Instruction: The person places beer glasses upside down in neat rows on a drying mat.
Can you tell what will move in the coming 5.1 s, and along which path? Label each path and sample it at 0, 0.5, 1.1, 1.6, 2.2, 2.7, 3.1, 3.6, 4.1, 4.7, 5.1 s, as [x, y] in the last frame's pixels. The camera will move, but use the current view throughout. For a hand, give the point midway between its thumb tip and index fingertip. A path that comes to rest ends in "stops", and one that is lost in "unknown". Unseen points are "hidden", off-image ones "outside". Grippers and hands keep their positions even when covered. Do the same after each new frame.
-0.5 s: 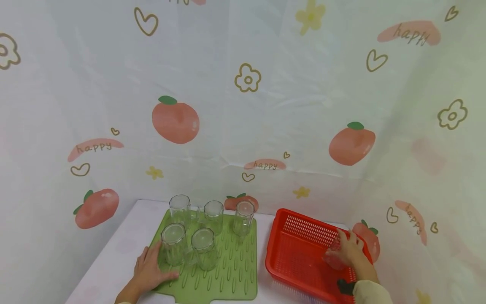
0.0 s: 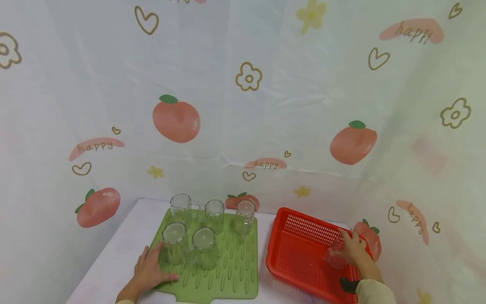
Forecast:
clear ribbed beer glass: [339, 253] [339, 252] [335, 245] [321, 232] [303, 227] [293, 224] [288, 224] [279, 224] [271, 224] [263, 224] [256, 225]
right hand: [334, 244] [339, 244] [335, 241] [325, 231] [309, 224] [299, 222] [294, 224] [285, 225] [280, 225] [273, 224] [267, 226]

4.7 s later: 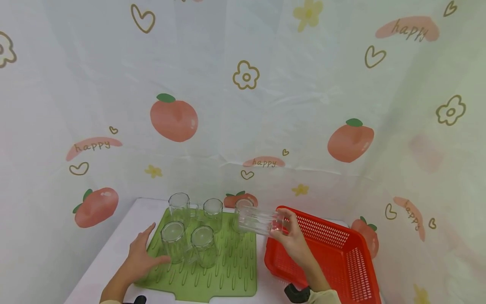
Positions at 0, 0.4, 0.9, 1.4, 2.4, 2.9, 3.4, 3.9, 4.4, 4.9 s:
clear ribbed beer glass: [261, 222] [254, 223] [249, 225] [244, 227] [236, 233] [235, 236] [236, 235] [237, 231] [238, 233] [242, 242]
left hand: [158, 242] [163, 231] [173, 217] [191, 213] [216, 217] [216, 219] [221, 219] [226, 216] [239, 222] [252, 235]
right hand: [271, 222] [265, 224] [260, 226] [256, 228] [247, 234] [243, 238] [244, 238] [249, 238] [261, 228] [263, 218]

